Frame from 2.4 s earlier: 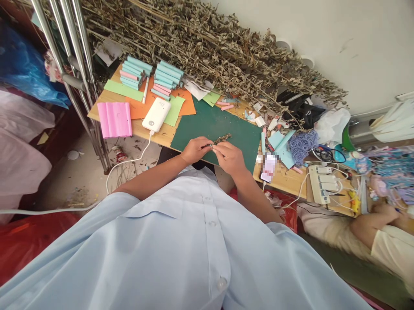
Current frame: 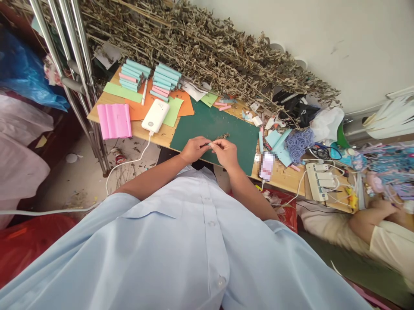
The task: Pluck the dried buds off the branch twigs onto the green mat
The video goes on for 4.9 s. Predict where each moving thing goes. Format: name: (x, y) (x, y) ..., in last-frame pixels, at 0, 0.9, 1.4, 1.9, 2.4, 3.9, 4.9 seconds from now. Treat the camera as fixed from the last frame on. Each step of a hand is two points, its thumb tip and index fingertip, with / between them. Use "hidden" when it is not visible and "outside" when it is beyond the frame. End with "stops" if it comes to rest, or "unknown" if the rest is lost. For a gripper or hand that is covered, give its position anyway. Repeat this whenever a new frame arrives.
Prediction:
right hand: (211, 143)/(211, 145) (213, 148)/(208, 146) (213, 145)/(209, 148) (215, 144)/(210, 144) (214, 149)/(209, 146) (212, 145)/(212, 147) (215, 146)/(213, 137)

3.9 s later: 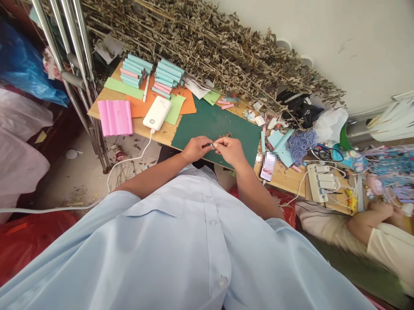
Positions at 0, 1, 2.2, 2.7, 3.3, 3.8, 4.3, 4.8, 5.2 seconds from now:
right hand: (214, 144)/(214, 146) (216, 145)/(216, 136) (215, 143)/(218, 137) (220, 147)/(215, 147) (217, 150)/(210, 148) (217, 146)/(211, 148) (221, 145)/(214, 145) (218, 148)/(212, 148) (217, 147)/(210, 147)

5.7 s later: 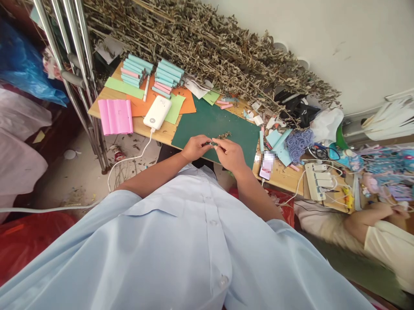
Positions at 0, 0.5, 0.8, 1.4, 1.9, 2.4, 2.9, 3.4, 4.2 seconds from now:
right hand: (217, 147)/(211, 141) (218, 146)/(213, 139) (218, 148)/(211, 146) (216, 148)/(211, 145) (216, 149)/(212, 150) (216, 146)/(210, 147) (233, 140)/(229, 139) (224, 139)/(221, 139) (225, 141)/(226, 136)

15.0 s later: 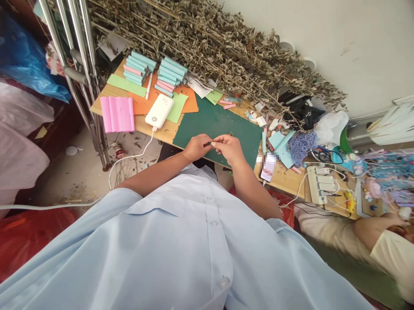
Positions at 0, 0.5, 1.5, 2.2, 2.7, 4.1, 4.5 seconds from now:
right hand: (211, 143)/(213, 142) (213, 144)/(214, 143) (217, 149)/(211, 146) (215, 145)/(211, 148) stops

